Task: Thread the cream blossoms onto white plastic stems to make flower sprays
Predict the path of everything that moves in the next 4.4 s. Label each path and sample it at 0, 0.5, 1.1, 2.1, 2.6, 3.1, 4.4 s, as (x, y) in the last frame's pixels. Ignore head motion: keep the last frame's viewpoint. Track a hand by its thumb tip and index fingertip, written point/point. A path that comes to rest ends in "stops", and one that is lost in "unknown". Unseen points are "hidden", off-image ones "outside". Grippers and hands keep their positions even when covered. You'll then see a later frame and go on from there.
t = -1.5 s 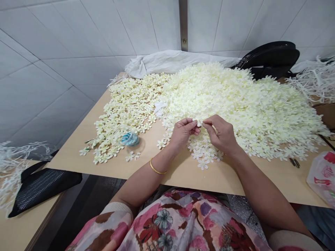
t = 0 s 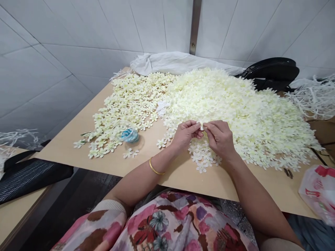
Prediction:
left hand: (204, 123)/(200, 127) (206, 124)/(203, 130) (206, 130)/(202, 128) (204, 128)/(200, 129) (205, 126)/(199, 128) (203, 122)/(198, 127) (205, 127)/(201, 128)
right hand: (207, 129)/(201, 127) (208, 129)/(203, 128) (209, 128)/(204, 130) (213, 124)/(211, 126) (238, 115)/(235, 115) (206, 130)/(201, 127) (225, 119)/(222, 121)

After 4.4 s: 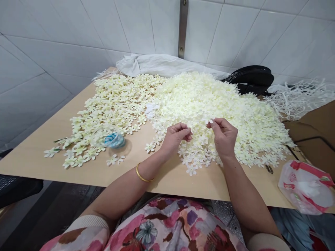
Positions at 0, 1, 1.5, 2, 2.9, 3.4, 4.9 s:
thin wooden pick: hidden (203, 134) (202, 134) hidden hidden (209, 129) (211, 132)
left hand: (194, 129)/(190, 131) (195, 130)/(192, 130) (196, 131)/(194, 131) (197, 132)/(194, 132) (195, 131)/(192, 132) (191, 128)/(189, 129) (197, 135)/(198, 134)
right hand: (212, 121)/(210, 123) (197, 131)/(191, 128) (196, 132)/(192, 129) (199, 130)/(194, 132) (203, 126)/(201, 120) (203, 126)/(202, 120) (205, 126)/(204, 122)

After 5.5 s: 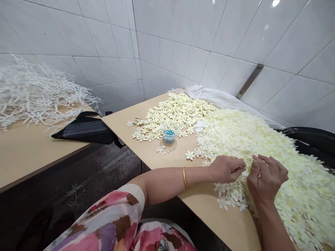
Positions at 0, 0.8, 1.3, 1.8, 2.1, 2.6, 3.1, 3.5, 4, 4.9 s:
cream blossom: (191, 155) (191, 155) (194, 155) (216, 147) (248, 153) (243, 156) (242, 157) (242, 155) (242, 157) (243, 158)
thin wooden pick: (259, 173) (263, 176) (260, 176) (256, 175) (257, 167) (253, 169) (253, 174) hidden hidden hidden
left hand: (245, 170)/(244, 170) (240, 171)/(241, 174) (193, 159)/(193, 158) (221, 146)/(212, 153) (255, 151)/(251, 157) (244, 160)/(244, 150) (243, 160)/(242, 157) (243, 158)/(239, 155) (243, 160)/(238, 157) (245, 161)/(243, 153)
right hand: (254, 162)/(252, 158) (258, 163)/(253, 158) (254, 163)/(250, 158) (249, 163)/(246, 157) (252, 163)/(253, 152) (247, 161)/(243, 156) (247, 163)/(244, 162) (243, 161)/(242, 159) (246, 163)/(242, 161) (244, 159)/(242, 160)

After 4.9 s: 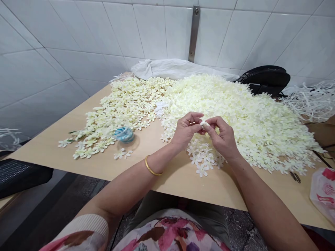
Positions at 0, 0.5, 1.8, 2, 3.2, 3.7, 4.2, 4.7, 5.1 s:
cream blossom: (204, 123) (204, 126) (206, 123) (204, 120) (214, 115) (205, 113) (200, 113) (200, 117) (198, 116)
left hand: (206, 126)/(204, 119) (209, 124)/(203, 125) (206, 124)/(203, 121) (205, 121)/(199, 121) (211, 117)/(210, 117) (197, 116)/(204, 114) (204, 114)/(197, 118) stops
right hand: (205, 125)/(205, 126) (208, 124)/(206, 124) (202, 129)/(210, 111) (205, 125)/(207, 118) (214, 122)/(213, 115) (206, 122)/(206, 112) (205, 115)/(201, 113) (207, 112)/(203, 114) (200, 117)/(203, 115)

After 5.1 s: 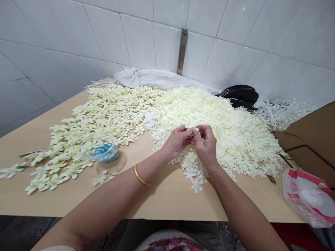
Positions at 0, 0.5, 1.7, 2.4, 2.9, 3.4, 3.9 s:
cream blossom: (193, 130) (194, 132) (187, 137) (191, 136) (190, 136) (187, 136) (192, 137)
left hand: (197, 131)/(190, 131) (198, 129)/(193, 133) (192, 142)/(192, 142) (195, 138)/(190, 142) (196, 138)/(189, 141) (193, 132)/(184, 141) (195, 136)/(186, 140)
right hand: (194, 131)/(196, 128) (201, 133)/(195, 128) (193, 134)/(191, 137) (193, 133)/(196, 139) (194, 134)/(194, 138) (190, 137)/(187, 137) (193, 134)/(192, 138)

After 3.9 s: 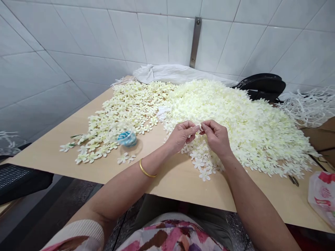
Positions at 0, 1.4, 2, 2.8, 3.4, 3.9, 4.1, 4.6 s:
left hand: (203, 126)/(194, 130) (202, 128)/(198, 131) (199, 126)/(195, 128) (184, 114)/(182, 119) (192, 119)/(194, 121) (199, 125)/(194, 128) (200, 125)/(195, 128) (201, 127)/(196, 131)
right hand: (202, 125)/(200, 129) (203, 125)/(203, 130) (203, 124)/(201, 126) (194, 132)/(197, 132) (200, 126)/(200, 128) (203, 124)/(203, 127) (205, 121)/(206, 126) (200, 125)/(202, 127)

